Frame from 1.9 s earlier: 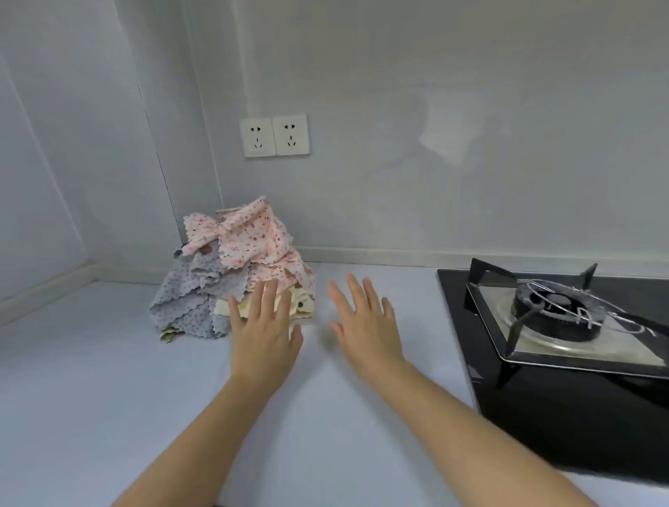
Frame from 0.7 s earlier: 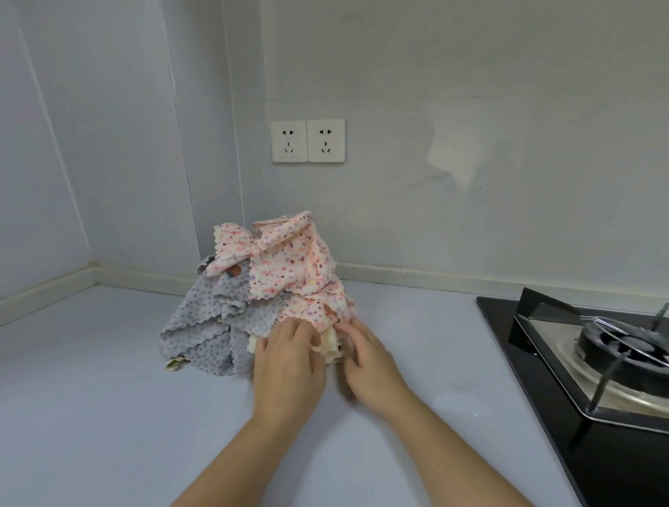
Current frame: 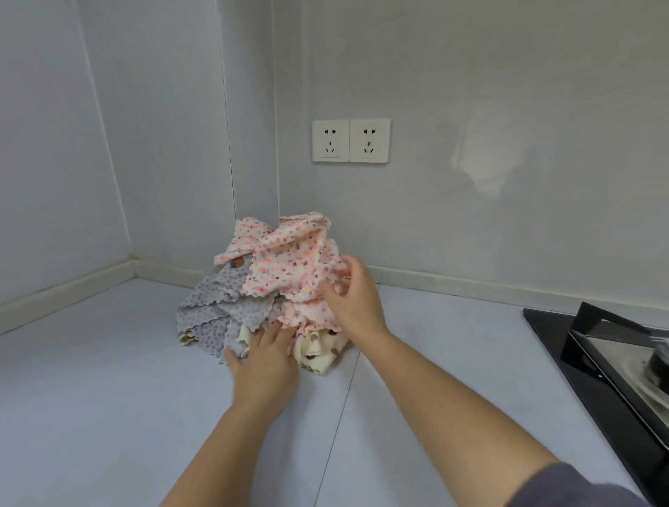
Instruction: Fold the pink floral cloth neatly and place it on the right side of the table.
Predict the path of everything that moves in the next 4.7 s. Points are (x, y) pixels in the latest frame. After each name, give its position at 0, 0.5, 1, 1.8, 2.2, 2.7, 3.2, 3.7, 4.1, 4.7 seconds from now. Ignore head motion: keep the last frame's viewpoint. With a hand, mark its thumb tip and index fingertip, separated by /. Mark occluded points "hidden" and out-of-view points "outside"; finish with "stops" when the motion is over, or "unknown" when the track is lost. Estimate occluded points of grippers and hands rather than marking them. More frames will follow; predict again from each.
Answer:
pink floral cloth: (291, 264) (369, 313) (477, 419) (485, 418) (490, 434) (490, 421) (497, 438) (502, 442) (480, 414) (469, 401)
left hand: (285, 345)/(295, 322) (281, 341)/(290, 317) (407, 402)/(418, 352) (391, 379)/(382, 341) (387, 365)/(386, 385) (432, 409)/(433, 416) (440, 449)/(432, 375) (453, 455)/(432, 437) (410, 402)/(414, 403) (371, 387)/(387, 376)
right hand: (320, 281)/(333, 260) (412, 302)/(409, 312) (490, 398)/(482, 402) (514, 379)/(522, 339) (492, 410)/(506, 438) (496, 405)/(486, 410) (497, 425)/(486, 351) (476, 419)/(484, 421) (503, 421)/(473, 387) (532, 403)/(500, 377)

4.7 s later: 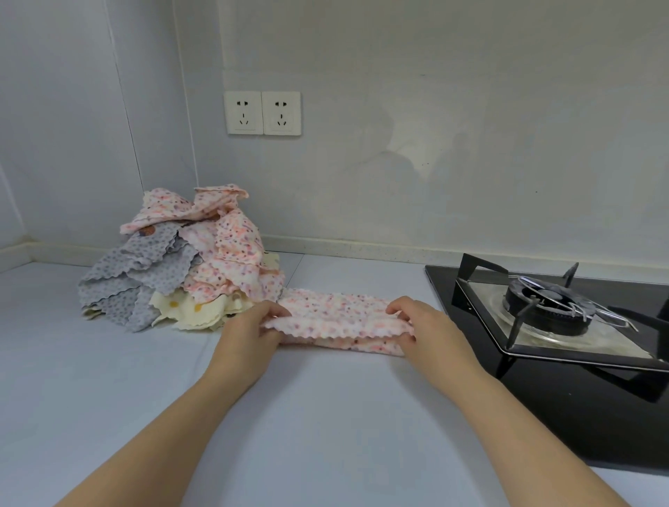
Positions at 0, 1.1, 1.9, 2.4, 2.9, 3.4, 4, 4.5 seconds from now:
pink floral cloth: (337, 321) (342, 358) (335, 357) (343, 377) (347, 365) (343, 357) (331, 343) (332, 342)
left hand: (276, 333)/(289, 321) (270, 318)/(255, 340) (294, 331)/(291, 327) (341, 374)/(345, 337) (357, 405)/(341, 334) (345, 387)/(332, 329) (326, 353)/(317, 359) (303, 362)/(317, 323)
right hand: (407, 329)/(384, 312) (413, 327)/(427, 341) (385, 326)/(383, 330) (366, 338)/(361, 307) (371, 341)/(374, 315) (374, 342)/(364, 315) (357, 363)/(339, 310) (361, 349)/(338, 329)

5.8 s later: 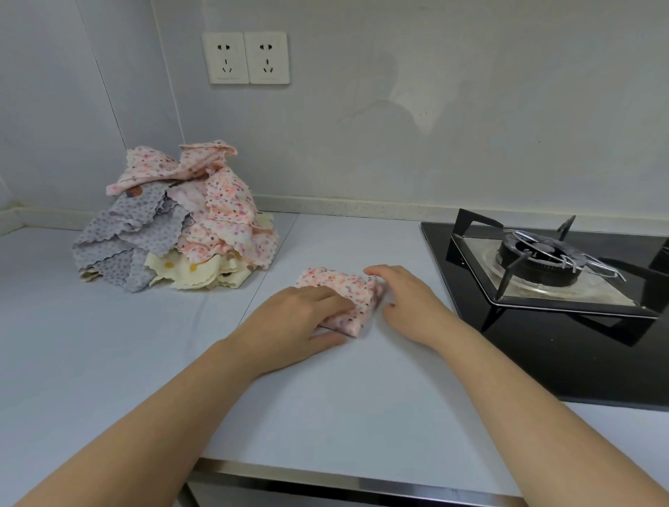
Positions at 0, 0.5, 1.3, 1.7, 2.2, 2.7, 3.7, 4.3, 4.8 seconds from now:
pink floral cloth: (343, 296) (339, 286) (354, 291) (342, 299) (334, 305) (336, 283) (337, 296) (326, 309) (332, 238)
left hand: (347, 331)/(350, 311) (305, 286)/(318, 279) (326, 275)/(310, 265) (327, 277)/(324, 267) (334, 267)/(330, 269) (313, 258)/(309, 250) (301, 240)/(302, 264) (284, 252)/(281, 282) (317, 197)/(320, 209)
right hand: (395, 305)/(364, 270) (368, 286)/(368, 283) (373, 264)/(379, 244) (362, 265)/(362, 255) (345, 290)/(343, 278) (365, 267)/(375, 262) (355, 257)/(343, 264) (363, 267)/(366, 298) (363, 193)/(361, 229)

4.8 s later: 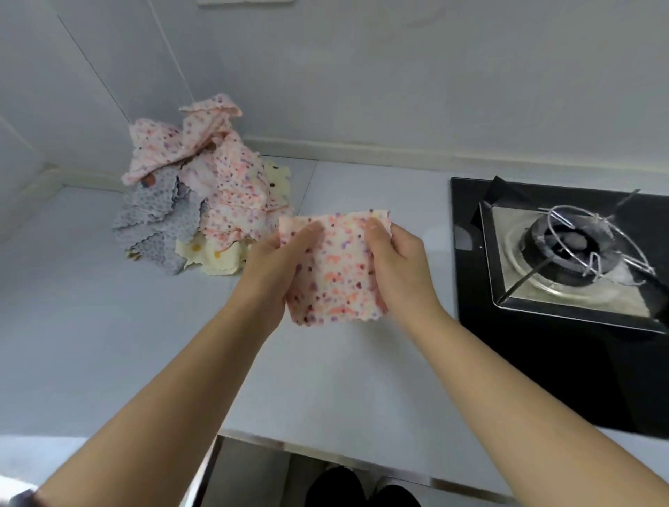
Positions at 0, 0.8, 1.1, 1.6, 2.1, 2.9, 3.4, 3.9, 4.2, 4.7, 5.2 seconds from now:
pink floral cloth: (334, 268) (425, 211) outside outside outside outside outside outside outside outside outside
left hand: (320, 224)/(324, 232) (370, 148)/(387, 171) (615, 194)/(604, 230) outside outside outside outside outside outside outside outside
right hand: (369, 218)/(367, 252) (491, 147)/(473, 206) outside outside outside outside outside outside outside outside outside

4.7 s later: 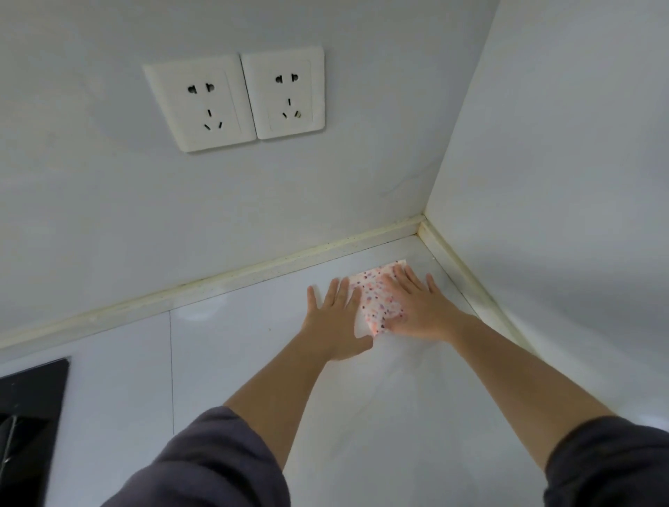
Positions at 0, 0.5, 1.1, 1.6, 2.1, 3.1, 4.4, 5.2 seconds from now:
pink floral cloth: (377, 297) (393, 298) (393, 298) hidden hidden hidden hidden hidden
left hand: (370, 332)/(356, 282) (186, 490)/(173, 423) unknown
right hand: (382, 321)/(385, 269) (260, 439)/(275, 379) unknown

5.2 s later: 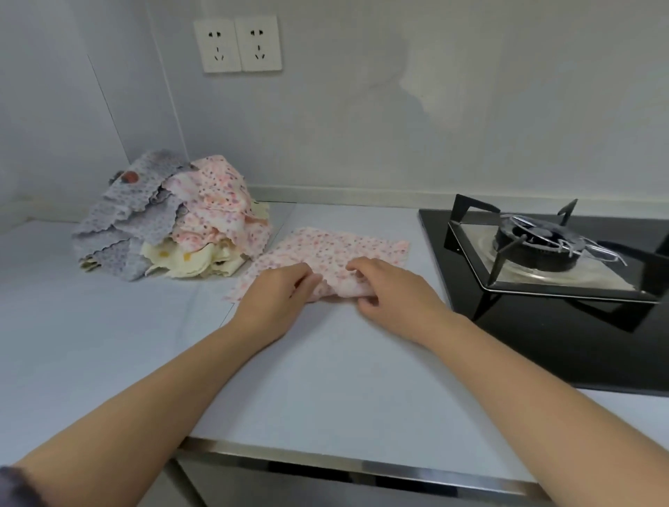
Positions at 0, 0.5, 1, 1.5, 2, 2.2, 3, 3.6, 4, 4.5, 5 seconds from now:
pink floral cloth: (329, 263) (341, 258) (333, 275) (334, 295) (333, 293) (334, 289) (326, 324) (329, 327) (325, 334) stops
left hand: (318, 272)/(302, 293) (294, 285)/(289, 294) (269, 248)/(244, 269) (262, 261)/(254, 284) (256, 264)/(254, 271) (253, 267)/(253, 274) (292, 263)/(290, 273) (320, 300)/(328, 280) (324, 291)/(326, 266) (309, 270)/(309, 247) (340, 273)/(356, 257)
right hand: (358, 295)/(346, 264) (402, 262)/(400, 268) (404, 254)/(416, 272) (402, 264)/(417, 278) (403, 249)/(399, 262) (407, 250)/(401, 263) (382, 268)/(362, 263) (352, 300)/(354, 264) (350, 304)/(345, 268) (348, 311)/(345, 272) (354, 317)/(348, 278)

